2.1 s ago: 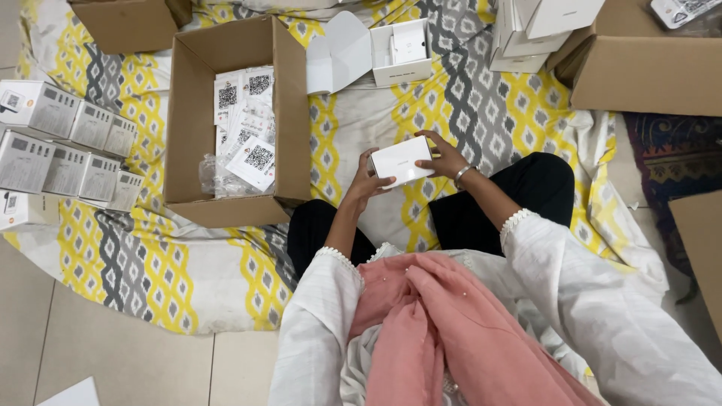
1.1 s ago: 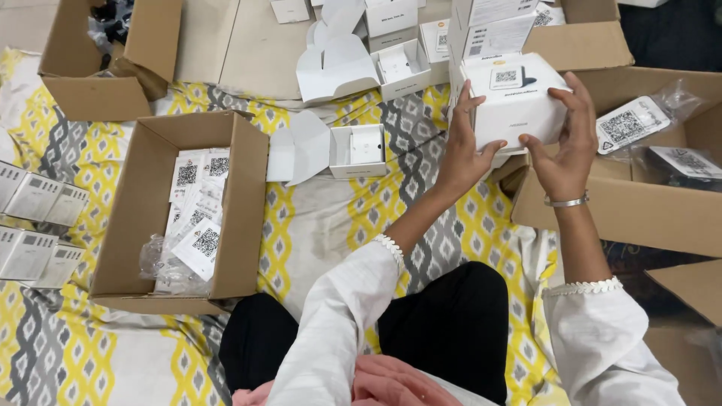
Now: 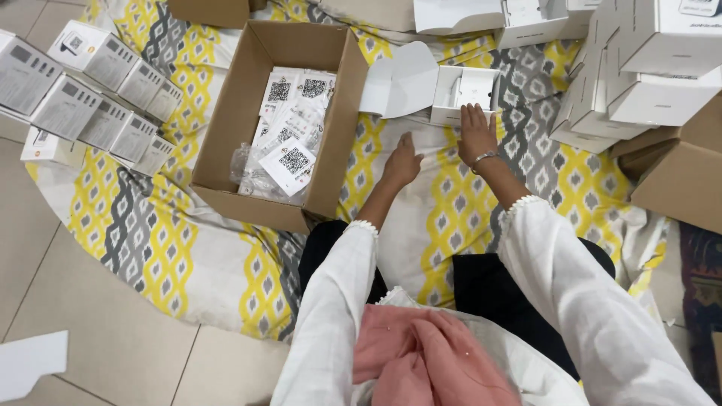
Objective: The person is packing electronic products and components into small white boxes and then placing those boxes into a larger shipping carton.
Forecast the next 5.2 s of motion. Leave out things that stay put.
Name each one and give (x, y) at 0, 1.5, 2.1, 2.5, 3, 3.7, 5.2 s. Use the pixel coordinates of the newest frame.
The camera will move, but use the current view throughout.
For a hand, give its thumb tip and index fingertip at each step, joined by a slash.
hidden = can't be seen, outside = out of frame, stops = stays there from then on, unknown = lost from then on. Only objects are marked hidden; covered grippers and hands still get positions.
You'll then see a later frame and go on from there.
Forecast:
white product box: (465, 96) (429, 195) (421, 222) (421, 220) (420, 221) (403, 217) (405, 229)
left hand: (421, 156)/(407, 132) (412, 200)/(399, 188) (396, 224)/(395, 212) (397, 223)/(395, 211) (398, 223)/(396, 210) (398, 220)/(407, 198) (695, 310)/(665, 289)
right hand: (461, 139)/(462, 108) (414, 228)/(420, 220) (418, 249)/(419, 234) (422, 223)/(420, 219) (421, 223)/(418, 214) (419, 228)/(418, 222) outside

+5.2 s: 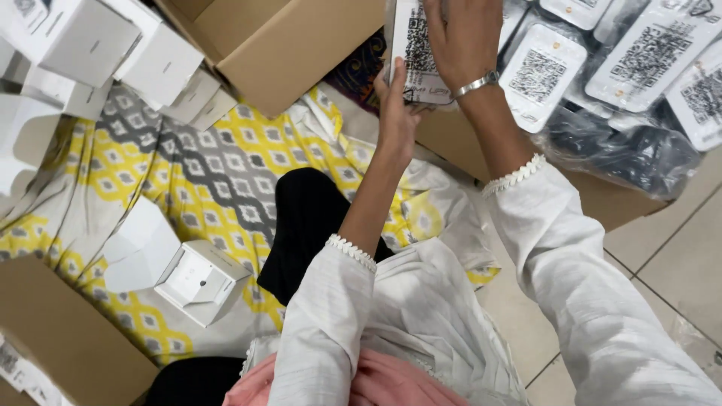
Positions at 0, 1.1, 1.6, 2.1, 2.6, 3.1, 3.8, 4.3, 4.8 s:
white product box: (201, 282) (201, 282) (180, 241) (183, 219) (196, 228) (214, 217) (214, 217) (214, 217) (219, 213)
wrapped QR speaker device: (422, 51) (223, 221) (218, 214) (207, 205) (207, 212) (212, 217) (212, 217) hidden hidden
QR code card: outside outside outside outside outside (104, 308) outside (185, 244) (176, 235)
left hand: (404, 70)/(393, 69) (233, 243)/(244, 232) (238, 237)/(237, 235) (235, 227)/(202, 234) (159, 255)/(147, 251) (163, 298)/(112, 299) (29, 315)/(8, 304) (193, 212)/(183, 211) (188, 204)/(178, 204)
right hand: outside (227, 218)/(224, 201) (259, 211)/(221, 197) (247, 214)/(220, 203) (195, 254)/(173, 244) (117, 321)/(119, 314) (118, 334)/(103, 321) (233, 247)/(229, 239) (224, 235)/(195, 215)

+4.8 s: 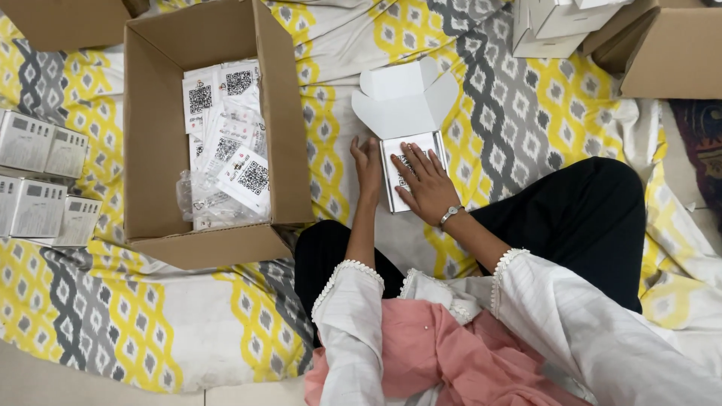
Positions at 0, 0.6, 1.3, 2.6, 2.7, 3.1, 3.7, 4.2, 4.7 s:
white product box: (414, 171) (423, 172) (407, 163) (413, 167) (413, 165) (416, 167) (415, 186) stops
QR code card: (413, 167) (407, 191) (411, 181) (411, 181) (411, 181) hidden hidden hidden hidden
left hand: (378, 140)/(362, 132) (356, 134)/(383, 121) (361, 152)/(373, 142) (375, 162)/(373, 135) (379, 162)/(375, 139) (376, 148)/(384, 137) (393, 194)/(380, 169) (374, 180)/(391, 180) (355, 173)/(357, 158)
right hand: (397, 190)/(394, 156) (401, 191)/(400, 163) (459, 166)/(476, 140) (444, 174)/(454, 159) (447, 172)/(454, 159) (446, 181)/(453, 165) (425, 198)/(442, 163) (440, 179)/(443, 167) (434, 174)/(425, 142)

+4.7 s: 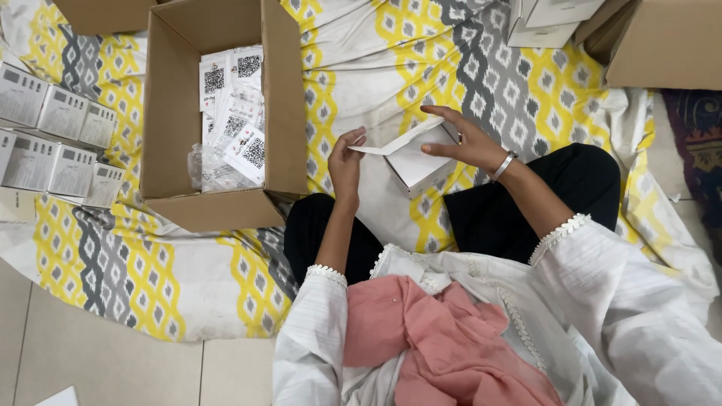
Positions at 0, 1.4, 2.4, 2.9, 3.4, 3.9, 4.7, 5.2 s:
white product box: (420, 156) (425, 164) (425, 161) (418, 166) outside outside outside outside
left hand: (359, 146)/(361, 133) (372, 158)/(385, 151) (384, 161)/(395, 156) (410, 171)/(385, 167) (536, 20)/outside outside outside outside
right hand: (429, 138)/(423, 111) (436, 117)/(424, 110) (445, 120)/(431, 120) (439, 149)/(439, 129) (527, 38)/outside outside outside unknown

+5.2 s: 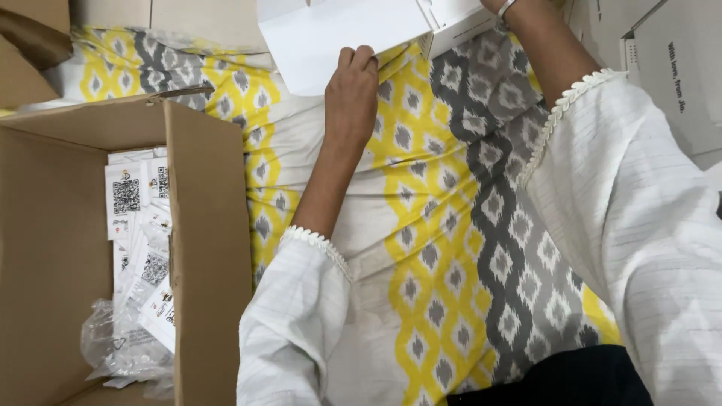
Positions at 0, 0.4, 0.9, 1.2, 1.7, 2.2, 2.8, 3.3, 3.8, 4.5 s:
white product box: (442, 18) (453, 105) (442, 172) stops
white product box: hidden hidden (444, 47) (422, 37) (383, 63) (370, 129) (382, 166) (398, 329) (394, 329) outside
left hand: (365, 79)/(372, 69) (333, 160)/(340, 152) (448, 87)/(392, 33) (450, 84)/(432, 17) (392, 101)/(377, 33) (380, 158)/(366, 111) (378, 199)/(379, 173) (414, 364)/(418, 350) (398, 329)/(360, 307) outside

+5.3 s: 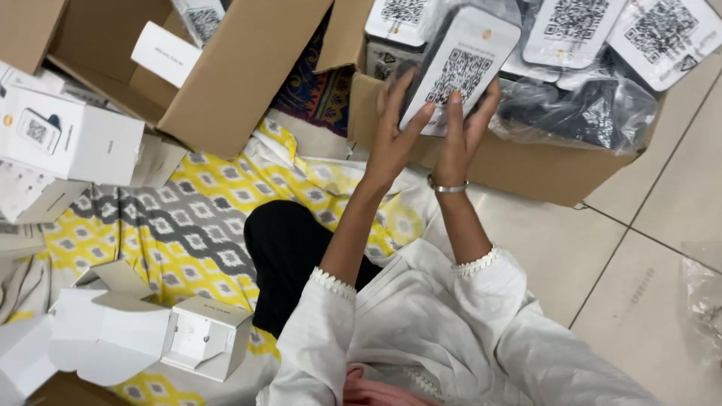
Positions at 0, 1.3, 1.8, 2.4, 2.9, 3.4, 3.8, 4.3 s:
white product box: (208, 337) (208, 337) (208, 337) (208, 337) (208, 337) (208, 337) (206, 310) (215, 284)
wrapped QR speaker device: (460, 70) (209, 286) (200, 287) (203, 276) (203, 276) hidden hidden hidden
QR code card: hidden outside outside (146, 350) outside (160, 355) (171, 339) hidden
left hand: (425, 111)/(406, 79) (240, 305)/(224, 302) (196, 313)/(177, 307) (173, 343)/(130, 352) (47, 403)/(39, 401) (184, 290)/(179, 283) (173, 307)/(172, 299) (179, 301)/(179, 280)
right hand: (447, 97)/(477, 73) (259, 276)/(222, 265) (214, 300)/(194, 299) (121, 384)/(124, 381) (123, 402)/(98, 393) (214, 313)/(195, 299) (227, 310)/(198, 299) (232, 299)/(221, 281)

